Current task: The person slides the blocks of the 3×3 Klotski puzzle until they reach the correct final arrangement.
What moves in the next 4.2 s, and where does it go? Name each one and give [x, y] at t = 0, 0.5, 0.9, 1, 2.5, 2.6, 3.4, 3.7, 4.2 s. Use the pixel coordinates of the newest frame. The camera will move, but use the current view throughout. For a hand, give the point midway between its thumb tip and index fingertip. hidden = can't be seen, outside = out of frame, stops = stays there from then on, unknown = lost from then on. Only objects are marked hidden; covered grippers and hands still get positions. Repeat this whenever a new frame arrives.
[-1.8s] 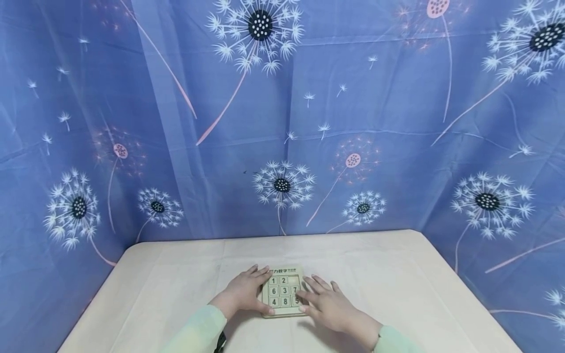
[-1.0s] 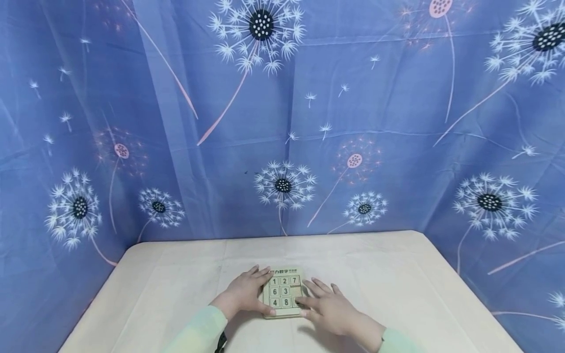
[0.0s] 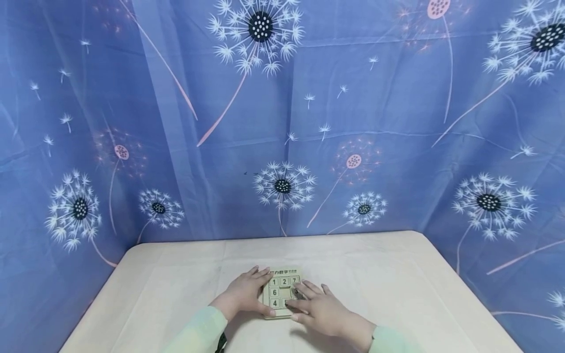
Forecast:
right hand: [292, 309] [292, 301] [292, 310] [289, 310] [286, 285] [289, 284] [296, 294] [290, 284] [289, 287]

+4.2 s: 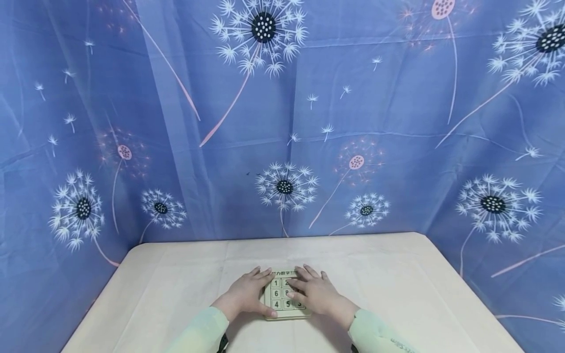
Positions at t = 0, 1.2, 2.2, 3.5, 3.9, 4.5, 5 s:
right hand: [291, 288] [292, 291] [288, 295] [282, 301] [300, 298] [305, 311] [303, 299]

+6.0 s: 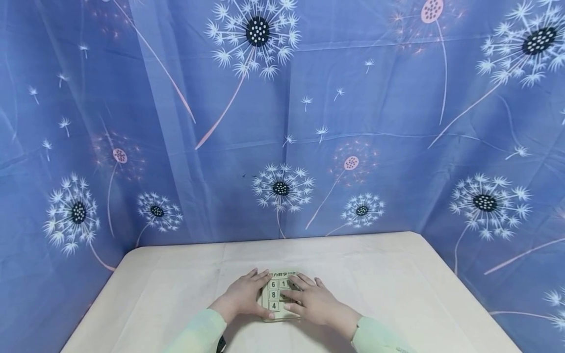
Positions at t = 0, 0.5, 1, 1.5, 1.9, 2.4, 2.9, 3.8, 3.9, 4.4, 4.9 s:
number 8 tile: [274, 295] [274, 295] [284, 295] stops
right hand: [286, 301] [284, 308] [287, 303] [278, 294] [285, 299] [280, 294] [301, 287] [302, 300] [302, 301] unknown

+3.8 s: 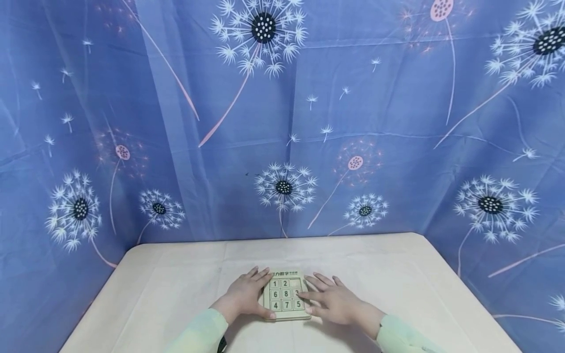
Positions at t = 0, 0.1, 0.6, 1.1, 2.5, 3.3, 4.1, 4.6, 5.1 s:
number 6 tile: [275, 294] [275, 294] [275, 294] [275, 294] [275, 294] [275, 294] [275, 294] [287, 295] [287, 305]
number 7 tile: [287, 305] [287, 305] [287, 305] [287, 305] hidden [277, 305] stops

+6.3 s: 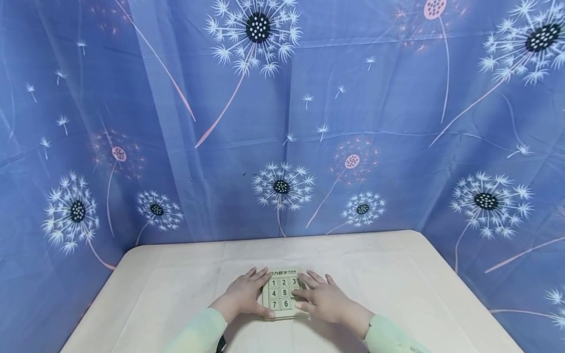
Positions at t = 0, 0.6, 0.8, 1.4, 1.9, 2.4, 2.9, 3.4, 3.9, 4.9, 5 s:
number 6 tile: [286, 304] [296, 303] [296, 303] [296, 303] [297, 303] [297, 303] [297, 303] [296, 302] [296, 297] [295, 292] [295, 292]
right hand: [295, 302] [298, 303] [289, 298] [296, 297] [300, 301] [304, 314] [305, 315] [303, 315] [301, 309] [300, 303] unknown

